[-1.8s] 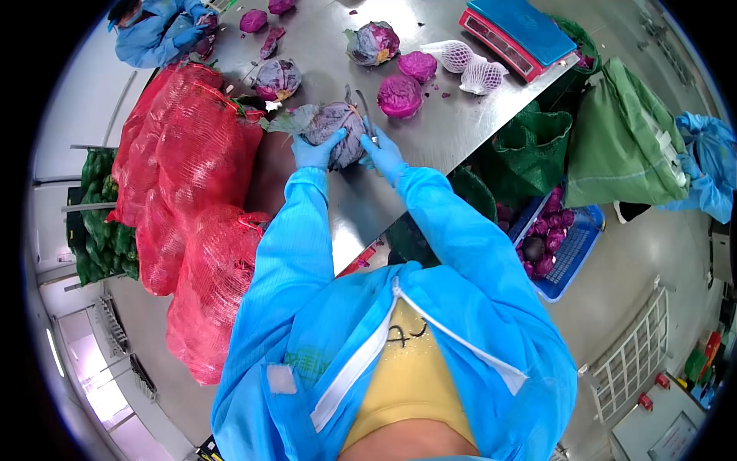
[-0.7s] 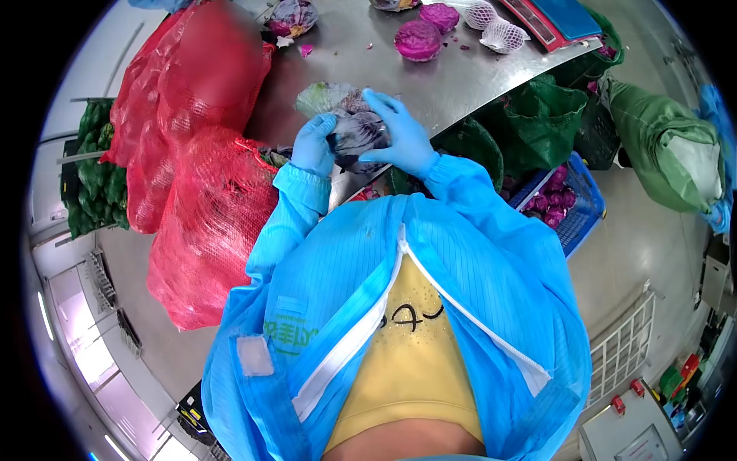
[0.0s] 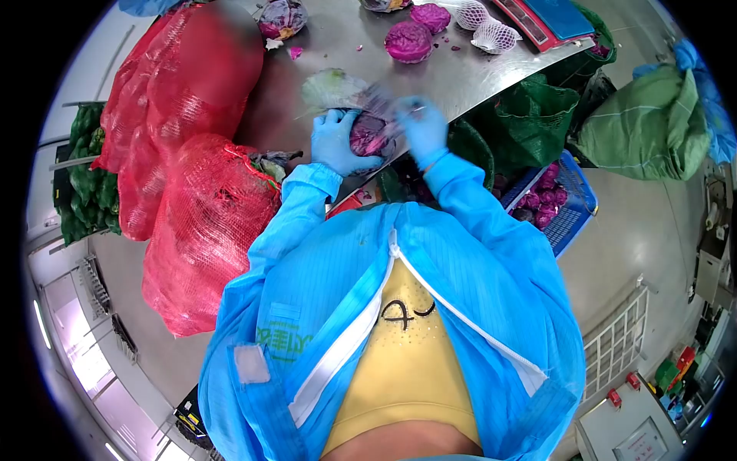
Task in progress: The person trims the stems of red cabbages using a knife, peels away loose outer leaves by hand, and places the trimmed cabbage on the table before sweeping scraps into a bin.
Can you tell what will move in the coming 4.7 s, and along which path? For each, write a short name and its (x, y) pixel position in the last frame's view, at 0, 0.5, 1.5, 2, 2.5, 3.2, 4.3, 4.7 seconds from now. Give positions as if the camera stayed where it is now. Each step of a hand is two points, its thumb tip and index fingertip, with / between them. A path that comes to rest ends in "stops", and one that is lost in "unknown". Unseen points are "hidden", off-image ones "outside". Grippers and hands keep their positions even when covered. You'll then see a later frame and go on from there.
red cabbage head: (365, 136) (356, 138) (353, 137) (353, 137) (361, 134) (358, 131) (348, 147) (336, 155)
curved knife: (398, 113) (426, 150) (389, 148) (377, 140) (376, 134) (379, 133) (356, 93) (365, 99)
large green-purple outer leaf with stem: (334, 90) (313, 100) (310, 98) (311, 99) (315, 99) (321, 89) (340, 88) (314, 94)
left hand: (376, 164)/(365, 116) (363, 161)/(333, 115) (364, 153)/(330, 109) (365, 155)/(330, 111) (379, 160)/(343, 117) (368, 148)/(335, 101) (359, 175)/(322, 125) (350, 185)/(303, 141)
right hand: (392, 115)/(396, 109) (424, 154)/(430, 143) (391, 160)/(400, 155) (382, 157)/(391, 150) (385, 151)/(393, 145) (395, 148)/(398, 144) (372, 109)/(372, 94) (351, 110)/(366, 85)

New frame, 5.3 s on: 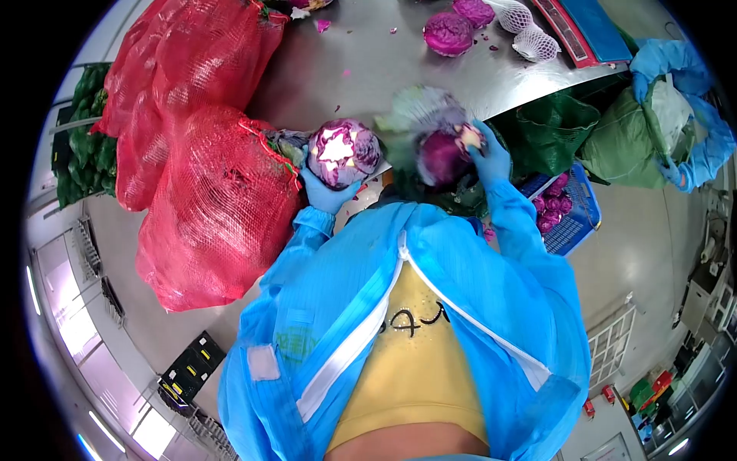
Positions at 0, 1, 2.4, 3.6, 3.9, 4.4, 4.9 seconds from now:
red cabbage head: (343, 153) (395, 130) (395, 131) (388, 133) (388, 133) (387, 129) (396, 126)
curved knife: hidden hidden hidden (410, 104) (460, 134) hidden hidden
left hand: (360, 183)/(308, 152) (409, 163)/(373, 105) (411, 160)/(375, 111) (382, 143)/(349, 99) (405, 154)/(352, 114) (396, 159)/(360, 106) (407, 155)/(368, 101)
right hand: (467, 145)/(479, 120) (416, 142)/(427, 113) (413, 126)/(417, 106) (416, 125)/(426, 121) (451, 135)/(460, 132) (405, 119)/(399, 95) (409, 107)/(409, 94)

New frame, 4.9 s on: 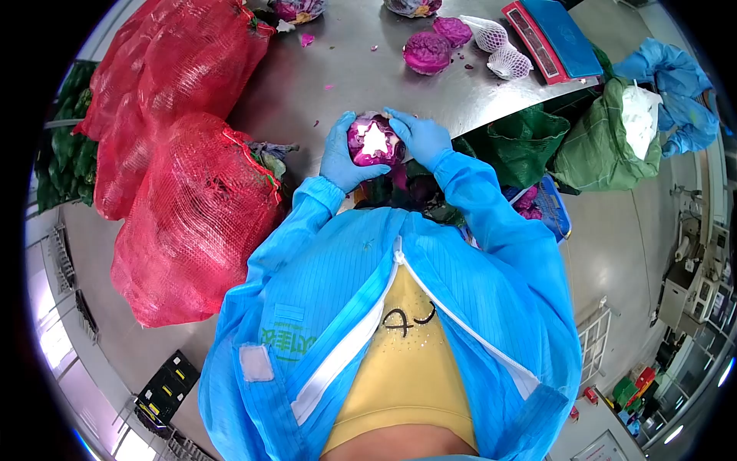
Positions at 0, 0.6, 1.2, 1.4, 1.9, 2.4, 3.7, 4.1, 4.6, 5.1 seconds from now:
red cabbage head: (375, 142) (361, 151) (363, 149) (363, 149) (362, 150) (359, 149) (357, 138) (364, 133) (371, 144) (367, 147)
curved knife: hidden (395, 115) (392, 116) (391, 110) (390, 97) (394, 98) (359, 125) hidden hidden hidden
left hand: (385, 170)/(350, 117) (367, 182)/(335, 126) (366, 180)/(341, 121) (366, 179)/(344, 118) (362, 181)/(343, 121) (361, 180)/(341, 121) (374, 166)/(330, 117) (382, 160)/(336, 114) (391, 174)/(347, 124) (382, 175)/(338, 125)
right hand: (389, 124)/(388, 111) (381, 122)/(387, 114) (376, 126)/(383, 103) (367, 132)/(369, 113) (385, 122)/(395, 116) (403, 113)/(410, 112) (378, 139)/(380, 115) (383, 126)/(385, 112) (400, 121)/(409, 119) (395, 134)/(413, 119)

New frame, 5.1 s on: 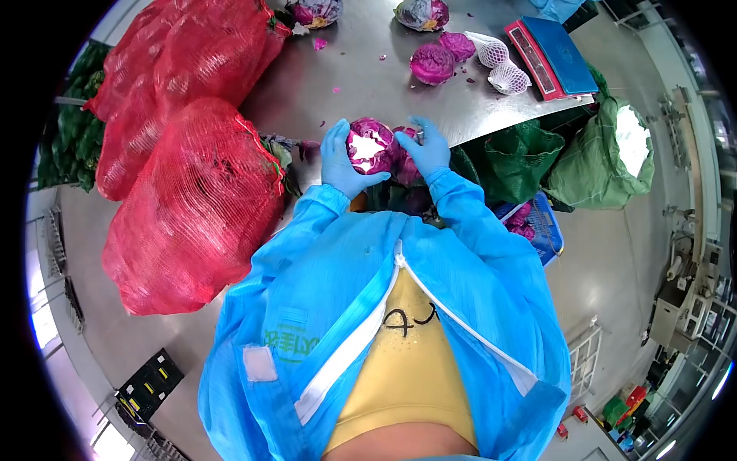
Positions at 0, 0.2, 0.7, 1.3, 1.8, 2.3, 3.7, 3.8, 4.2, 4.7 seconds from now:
curved knife: hidden (375, 121) (396, 116) (387, 119) (415, 132) (393, 117) (379, 123) (387, 115) (378, 113) (399, 111)
purple cabbage leaf: (407, 156) (407, 173) (407, 173) (407, 173) hidden hidden hidden hidden hidden hidden
purple cabbage leaf: hidden hidden hidden hidden (425, 135) (462, 121) stops
left hand: (384, 175)/(345, 124) (385, 175)/(350, 122) (382, 175)/(347, 122) (387, 179)/(355, 123) (375, 172)/(341, 119) (380, 174)/(357, 117) (367, 178)/(347, 119) (367, 178)/(345, 119) unknown
right hand: (398, 137)/(416, 125) (378, 140)/(384, 122) (392, 138)/(404, 133) (389, 145)/(400, 139) (401, 134)/(414, 124) (386, 127)/(392, 121) (390, 148)/(392, 131) (389, 145)/(391, 131) (386, 144)/(386, 136) (385, 132)/(400, 131)

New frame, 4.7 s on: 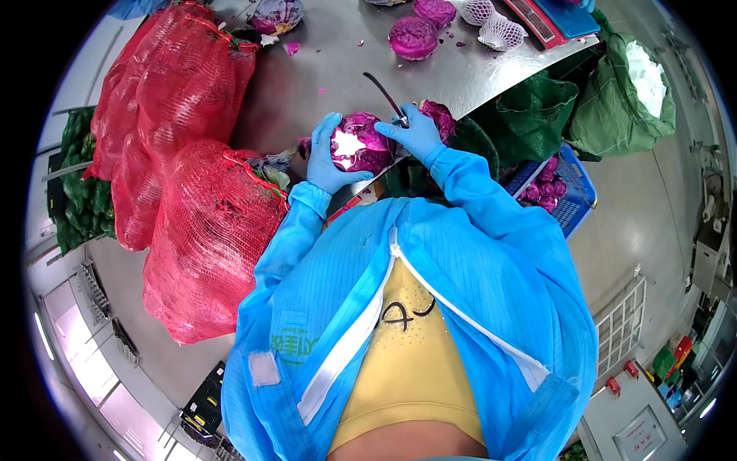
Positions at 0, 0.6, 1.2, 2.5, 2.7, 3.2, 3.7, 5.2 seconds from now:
red cabbage head: (362, 143) (361, 143) (361, 142) (356, 142) (349, 144) (355, 147) (348, 150) (366, 142)
curved knife: (388, 98) (381, 101) hidden (430, 108) (446, 115) (401, 121) (359, 133) (387, 107)
left hand: (370, 174)/(339, 117) (370, 174)/(339, 119) (369, 173)/(340, 116) (367, 162)/(317, 125) (351, 161)/(313, 131) (363, 175)/(328, 126) (376, 171)/(311, 144) (389, 166)/(337, 125)
right hand: (378, 125)/(396, 117) (380, 129)/(383, 122) (412, 125)/(421, 110) (426, 113)/(435, 115) (440, 119)/(447, 120) (386, 131)/(386, 99) (370, 140)/(361, 117) (378, 113)/(389, 102)

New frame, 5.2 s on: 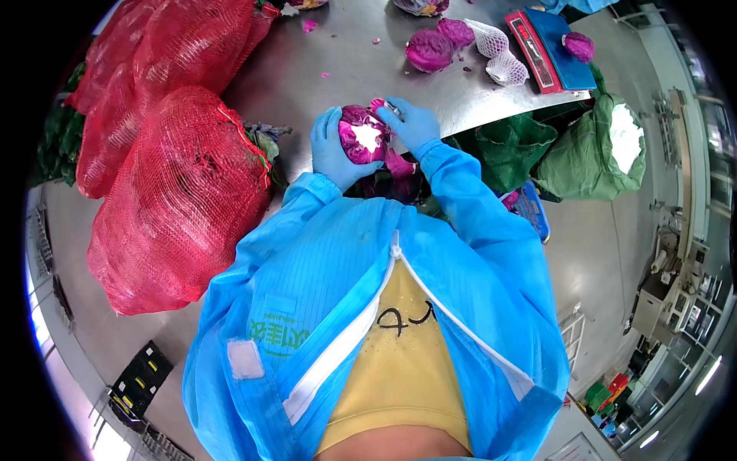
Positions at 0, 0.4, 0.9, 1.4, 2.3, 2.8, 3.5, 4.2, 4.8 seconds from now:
red cabbage head: (362, 135) (346, 144) (348, 142) stops
curved knife: (389, 107) (395, 112) (368, 106) (348, 92) (389, 123) (369, 125) (350, 118) (333, 160) (355, 99)
torn purple cabbage leaf: (379, 109) (387, 125) (389, 132) (389, 132) hidden hidden hidden hidden hidden
left hand: (377, 163)/(341, 111) (358, 177)/(316, 126) (359, 173)/(322, 119) (365, 163)/(325, 113) (349, 174)/(335, 114) (361, 166)/(314, 118) (357, 161)/(328, 108) (352, 152)/(327, 103) (354, 162)/(331, 107)
right hand: (381, 111)/(391, 104) (379, 119)/(394, 109) (357, 117)/(358, 111) (367, 101)/(371, 98) (368, 131)/(376, 101) (363, 141)/(363, 115) (364, 137)/(366, 117) (366, 136)/(348, 132) (371, 109)/(366, 99)

